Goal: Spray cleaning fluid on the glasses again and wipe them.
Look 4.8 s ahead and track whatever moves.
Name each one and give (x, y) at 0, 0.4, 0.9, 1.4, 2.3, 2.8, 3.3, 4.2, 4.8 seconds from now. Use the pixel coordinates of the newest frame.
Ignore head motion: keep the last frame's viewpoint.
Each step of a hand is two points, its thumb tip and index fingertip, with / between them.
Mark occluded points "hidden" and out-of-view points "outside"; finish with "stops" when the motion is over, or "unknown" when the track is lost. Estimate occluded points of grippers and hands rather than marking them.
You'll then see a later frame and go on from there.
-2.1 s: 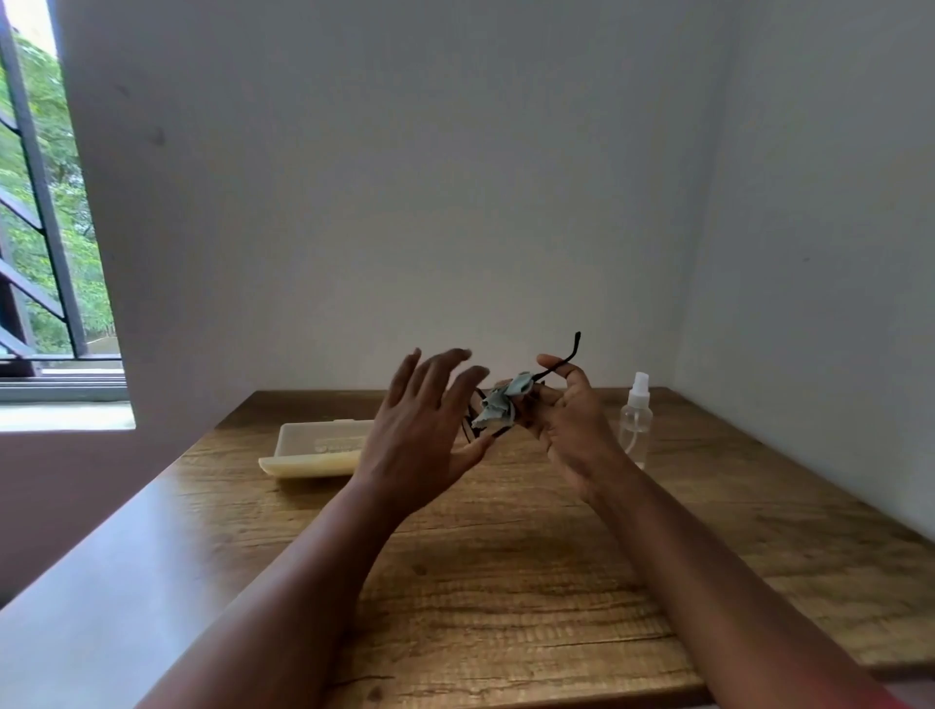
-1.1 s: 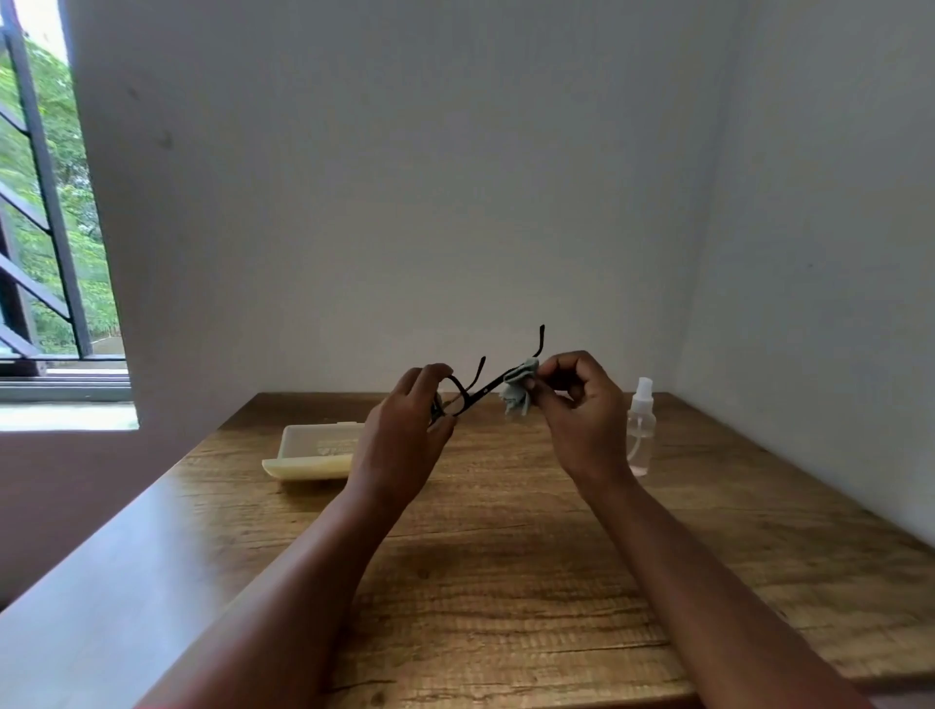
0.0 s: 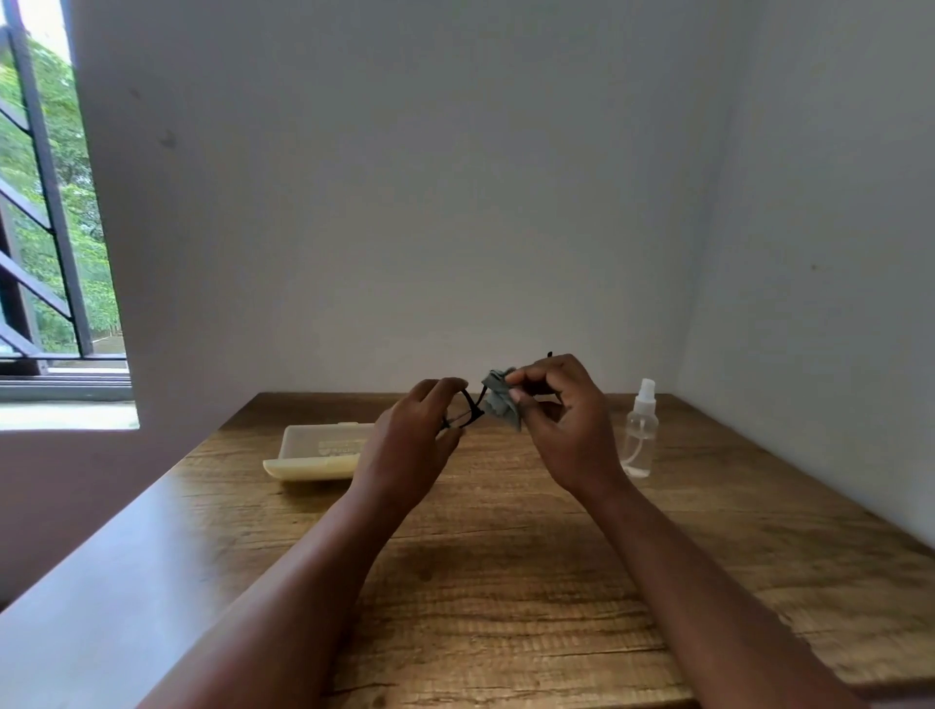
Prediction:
gray-green cleaning cloth: (501, 398) (492, 402) (482, 407) (489, 404) (538, 415) (547, 416) (478, 426) (549, 409) (475, 420)
left hand: (464, 428)/(466, 378) (460, 426)/(463, 377) (455, 424)/(461, 376) (456, 423)/(464, 374) (432, 420)/(453, 379) (433, 425)/(453, 384) (453, 434)/(466, 388) (444, 427)/(457, 381) (456, 431)/(463, 383)
right hand: (514, 390)/(514, 379) (502, 416)/(492, 383) (499, 409)/(490, 396) (498, 407)/(494, 392) (560, 415)/(540, 405) (567, 423)/(553, 410) (480, 433)/(482, 419) (558, 415)/(547, 404) (480, 425)/(478, 409)

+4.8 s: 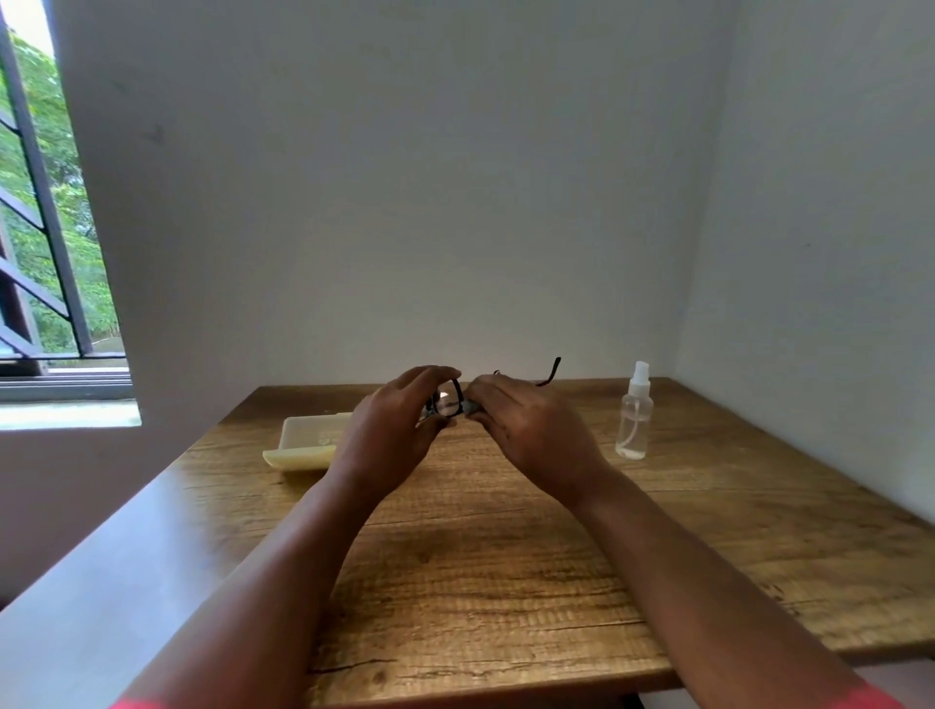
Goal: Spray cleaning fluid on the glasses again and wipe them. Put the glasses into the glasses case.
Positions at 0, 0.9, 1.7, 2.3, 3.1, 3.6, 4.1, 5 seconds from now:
black-framed glasses: (457, 401) (464, 399) (456, 401) (463, 399) (460, 398) (462, 400) (447, 378) (465, 412)
gray-green cleaning cloth: (470, 406) (499, 391) (530, 403) hidden hidden hidden (565, 394) (557, 466)
left hand: (451, 417)/(457, 370) (457, 416)/(460, 369) (435, 411)/(453, 371) (446, 414)/(458, 370) (444, 412)/(458, 367) (440, 413)/(460, 367) (435, 399)/(428, 347) (454, 388)/(441, 369)
right hand: (475, 410)/(472, 395) (506, 390)/(502, 388) (532, 404)/(528, 401) (553, 393)/(537, 384) (512, 402)/(510, 398) (569, 392)/(552, 384) (556, 395)/(566, 382) (544, 374)/(532, 393)

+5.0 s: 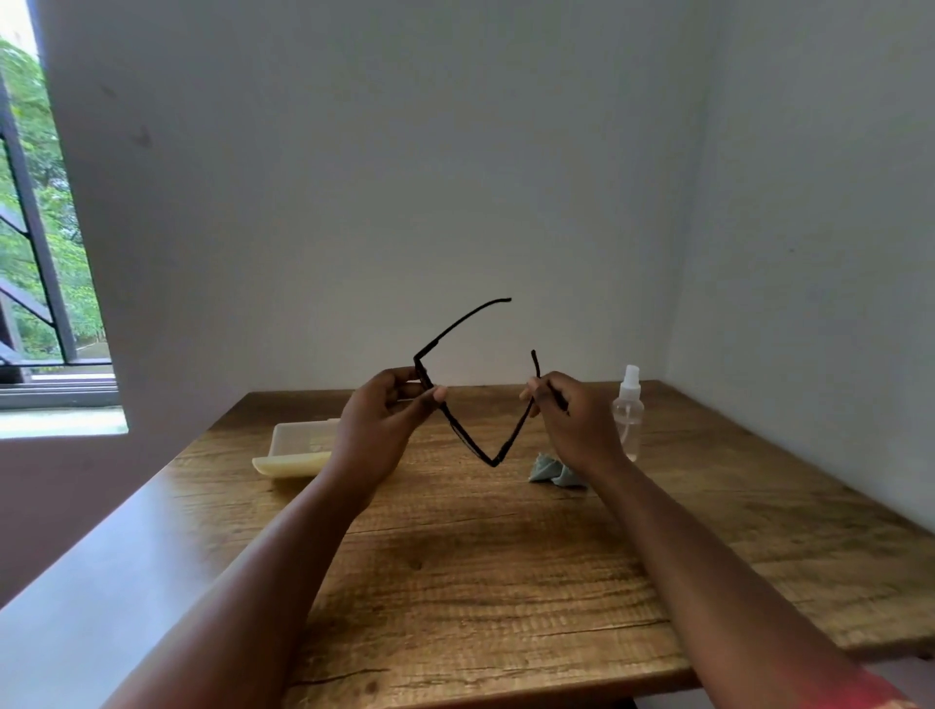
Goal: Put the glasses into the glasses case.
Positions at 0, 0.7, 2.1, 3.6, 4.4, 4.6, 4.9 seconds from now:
black-framed glasses: (457, 417) (478, 426) (440, 390) (489, 385) (461, 418) (451, 443) (452, 450)
translucent pale yellow glasses case: (299, 450) (299, 450) (299, 450) (348, 447) (436, 449) (442, 449) (444, 446)
left hand: (446, 393)/(433, 374) (464, 408)/(461, 395) (421, 373)/(419, 389) (325, 429)/(304, 429) (369, 435)/(385, 417) (375, 433)/(390, 417) (386, 435)/(398, 413)
right hand: (536, 378)/(524, 397) (529, 368)/(543, 357) (473, 432)/(473, 382) (506, 416)/(513, 377) (484, 441)/(486, 395) (473, 463)/(470, 416) (473, 468)/(469, 426)

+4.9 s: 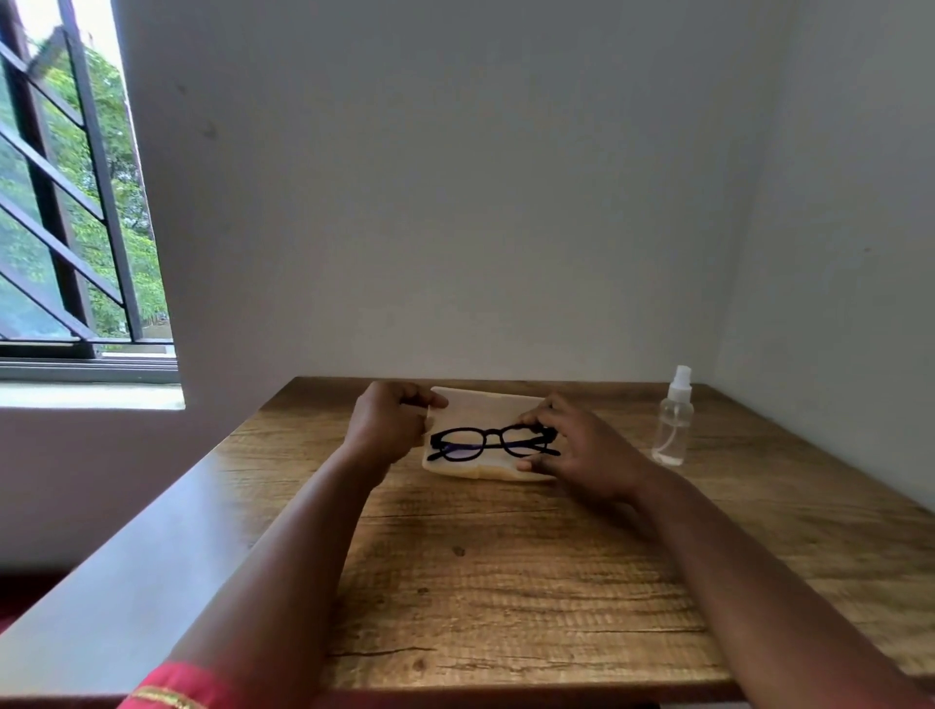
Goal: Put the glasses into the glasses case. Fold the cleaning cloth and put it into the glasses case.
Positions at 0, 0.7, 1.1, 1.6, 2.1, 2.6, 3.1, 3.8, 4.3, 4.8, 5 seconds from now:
black-framed glasses: (494, 441) (493, 444) (492, 448) (493, 446) (493, 449) (493, 450) (469, 436) stops
gray-green cleaning cloth: (593, 473) (593, 473) (593, 473) (593, 473) (593, 473) (593, 473) (593, 473) (593, 473) (598, 471) (601, 429) (601, 411)
translucent pale yellow glasses case: (488, 437) (495, 435) (495, 434) (499, 433) (499, 436) (497, 437) (503, 437) (519, 432) stops
left hand: (429, 423)/(441, 402) (439, 441)/(453, 401) (437, 439)/(450, 402) (432, 447)/(453, 404) (434, 450)/(449, 411) (432, 451)/(445, 414) (439, 429)/(449, 416) (549, 410)/(554, 399) (582, 432)/(587, 431) (596, 411)/(595, 385) (591, 399)/(587, 373)
right hand: (514, 461)/(511, 419) (536, 464)/(525, 427) (529, 461)/(523, 431) (532, 459)/(526, 438) (531, 461)/(527, 436) (534, 458)/(526, 438) (545, 412)/(537, 414) (610, 432)/(596, 429) (594, 448)/(591, 445) (604, 400)/(601, 406) (607, 371)/(606, 379)

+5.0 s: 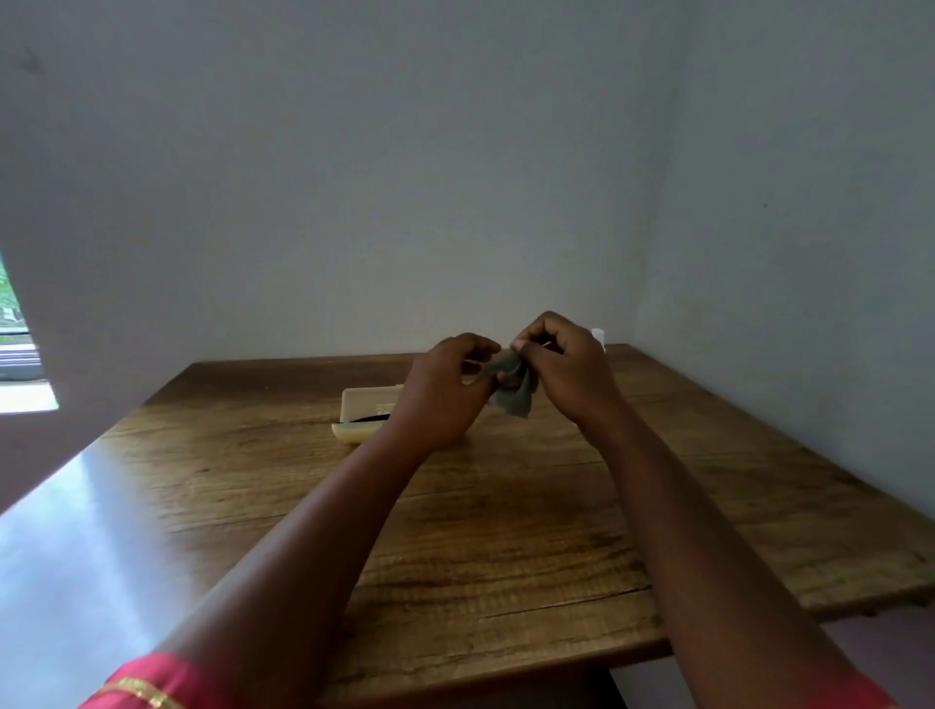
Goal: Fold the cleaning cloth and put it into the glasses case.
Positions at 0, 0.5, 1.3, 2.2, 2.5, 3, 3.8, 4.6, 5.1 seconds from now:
gray-green cleaning cloth: (513, 382) (481, 372) (491, 415) (452, 408) (472, 409) (476, 393) (452, 414) (436, 336) (440, 349)
left hand: (503, 369)/(499, 343) (463, 337)/(467, 343) (505, 360)/(490, 360) (464, 366)/(469, 353) (442, 366)/(463, 365) (434, 391)/(462, 369) (423, 370)/(438, 372) (406, 309)/(426, 290) (399, 322)/(416, 305)
right hand: (520, 339)/(518, 347) (506, 339)/(499, 342) (491, 331)/(483, 326) (501, 363)/(475, 361) (492, 354)/(489, 337) (491, 342)/(502, 318) (440, 397)/(441, 377) (450, 417)/(457, 357) (480, 369)/(485, 334)

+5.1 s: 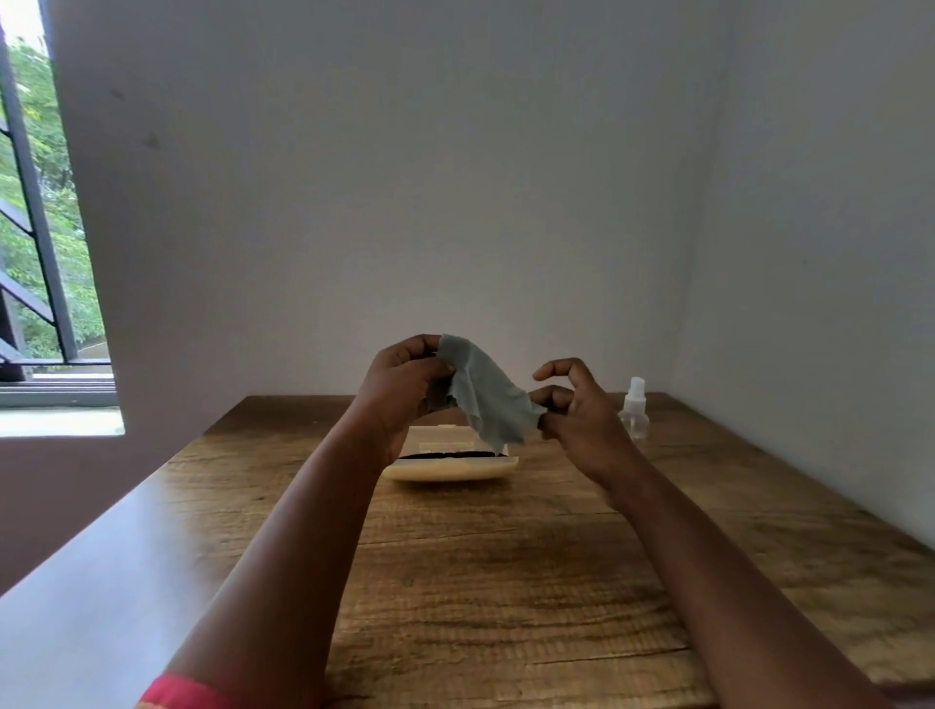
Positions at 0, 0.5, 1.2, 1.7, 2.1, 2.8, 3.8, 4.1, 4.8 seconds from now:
gray-green cleaning cloth: (486, 392) (485, 395) (488, 394) (489, 394) (489, 391) (500, 414) (510, 412) (490, 407) (509, 406)
left hand: (450, 365)/(465, 350) (445, 373)/(458, 357) (440, 376)/(455, 359) (438, 378)/(453, 357) (443, 375)/(455, 354) (466, 406)/(466, 382) (504, 396)/(516, 403) (504, 399)/(500, 396) (494, 389)/(507, 386)
right hand: (524, 412)/(529, 379) (540, 395)/(522, 393) (548, 390)/(532, 388) (547, 402)/(537, 387) (558, 403)/(540, 395) (541, 423)/(536, 401) (531, 390)/(520, 370) (518, 386)/(508, 361) (529, 393)/(537, 370)

